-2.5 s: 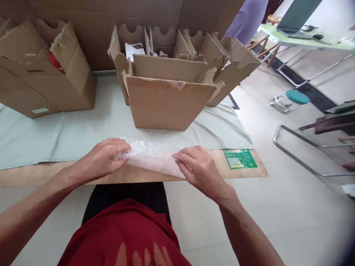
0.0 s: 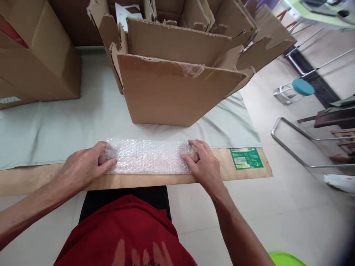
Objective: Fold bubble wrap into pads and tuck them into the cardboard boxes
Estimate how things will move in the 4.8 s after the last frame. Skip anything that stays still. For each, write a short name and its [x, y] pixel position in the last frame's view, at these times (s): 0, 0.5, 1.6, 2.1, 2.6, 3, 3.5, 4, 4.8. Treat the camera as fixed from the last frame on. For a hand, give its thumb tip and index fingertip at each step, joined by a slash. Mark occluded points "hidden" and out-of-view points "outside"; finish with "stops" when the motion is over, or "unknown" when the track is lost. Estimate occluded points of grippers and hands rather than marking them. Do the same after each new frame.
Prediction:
long folded bubble wrap pad: [149, 157] [151, 167] [188, 44] [179, 67] [183, 56] [187, 51] [187, 51] [84, 76] [45, 99]
open cardboard box with taped rim: [176, 78] [176, 78] [176, 78] [176, 78] [176, 78] [176, 78] [176, 85] [92, 107] [53, 120]
left hand: [113, 158]/[107, 155] [114, 160]/[102, 167] [129, 38]/[137, 57] unknown
right hand: [185, 152]/[186, 142] [189, 158]/[192, 160] [246, 48]/[234, 55] [231, 72]/[215, 78] [211, 57]/[204, 72] [256, 27]/[235, 41] [216, 85]/[213, 76] [163, 112]/[175, 72] [108, 95]/[114, 71]

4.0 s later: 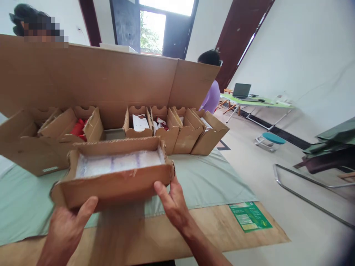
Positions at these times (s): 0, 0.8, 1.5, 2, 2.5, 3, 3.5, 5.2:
long folded bubble wrap pad: [119, 163] [88, 174] [101, 149] [114, 124] [115, 119] stops
open cardboard box with taped rim: [116, 177] [91, 188] [99, 160] [113, 136] [113, 131] stops
cardboard box with red snack packets: [75, 132] [75, 132] [75, 132] [75, 132] [75, 132] [77, 134] [89, 169] [175, 155]
left hand: [94, 190]/[88, 168] [71, 211]/[51, 199] [120, 207]/[99, 187] [131, 160]/[117, 144] [115, 195]/[116, 179] [88, 205]/[94, 196] [32, 217]/[25, 201] [63, 205]/[72, 195]
right hand: [159, 180]/[164, 156] [128, 170]/[131, 153] [123, 162]/[121, 156] [122, 170]/[125, 161] [125, 170]/[125, 161] [79, 147]/[79, 130] [105, 176]/[107, 177] unknown

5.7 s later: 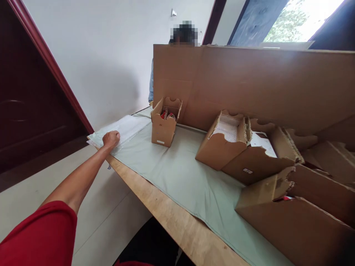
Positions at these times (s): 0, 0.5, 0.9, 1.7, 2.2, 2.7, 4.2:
small bubble wrap sheet: [118, 133] [160, 177] [217, 225] [227, 249] [193, 232] [198, 216] [201, 213]
left hand: [123, 133]/[119, 130] [164, 175]/[158, 175] [242, 251]/[220, 226] [229, 251]/[217, 249] outside [198, 222]/[204, 213] [164, 224]/[173, 194]

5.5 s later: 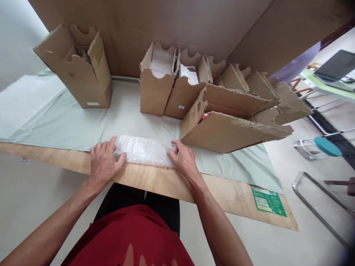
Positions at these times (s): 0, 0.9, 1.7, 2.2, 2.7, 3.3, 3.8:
small bubble wrap sheet: [144, 151] [151, 158] [149, 152] [149, 150] [147, 156] [147, 152] [146, 162]
left hand: [122, 151]/[117, 137] [139, 188]/[154, 174] [138, 163]/[140, 156] [137, 161]/[138, 151] [137, 171]/[142, 169] [137, 153]/[138, 147] [143, 167]/[142, 156]
right hand: [169, 150]/[169, 142] [167, 174]/[161, 170] [162, 162]/[164, 168] [160, 174]/[151, 166] [156, 170]/[151, 166] [152, 165]/[148, 158] [155, 166]/[150, 161]

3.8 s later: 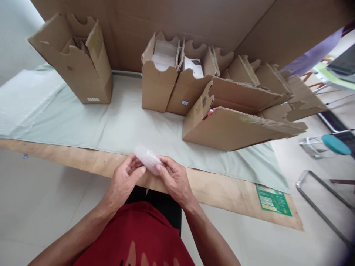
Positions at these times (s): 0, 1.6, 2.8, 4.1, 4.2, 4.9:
cardboard box with red snack packets: [239, 117] [231, 121] [161, 144] [190, 132] [180, 127] [114, 115]
small bubble wrap sheet: [149, 160] [244, 122] [208, 137] [214, 130] [203, 122] [123, 88]
left hand: [146, 165]/[144, 154] [220, 131]/[237, 133] [145, 164]/[139, 160] [159, 162]/[153, 148] [152, 165]/[143, 151] [135, 175]/[116, 155]
right hand: [158, 164]/[152, 159] [252, 120]/[241, 125] [215, 162]/[213, 155] [210, 152]/[213, 144] [202, 146]/[203, 136] [140, 117]/[137, 104]

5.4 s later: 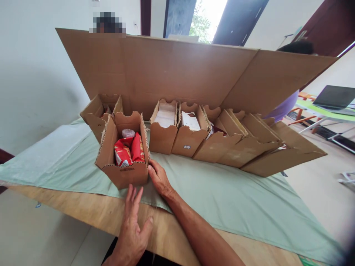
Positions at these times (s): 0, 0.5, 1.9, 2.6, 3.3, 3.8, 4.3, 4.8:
cardboard box with red snack packets: [125, 151] [115, 151] [139, 124] stops
small bubble wrap sheet: [128, 134] [128, 134] [144, 113] [141, 113] stops
cardboard box with red and white packets: [101, 114] [101, 114] [101, 114] [104, 113] [99, 142] [126, 174] [125, 169] [190, 169]
left hand: [142, 212]/[137, 189] [110, 185]/[103, 175] [129, 144]/[128, 142] [126, 128]/[127, 126] [105, 150]/[104, 151] [104, 156]/[110, 155] [77, 160]/[98, 148] [154, 168]/[163, 158]
right hand: [147, 166]/[142, 160] [133, 184]/[136, 165] [139, 179]/[139, 160] [141, 177]/[139, 166] [144, 170]/[142, 164] [185, 192]/[182, 178] [140, 217]/[160, 177] [206, 195]/[206, 182]

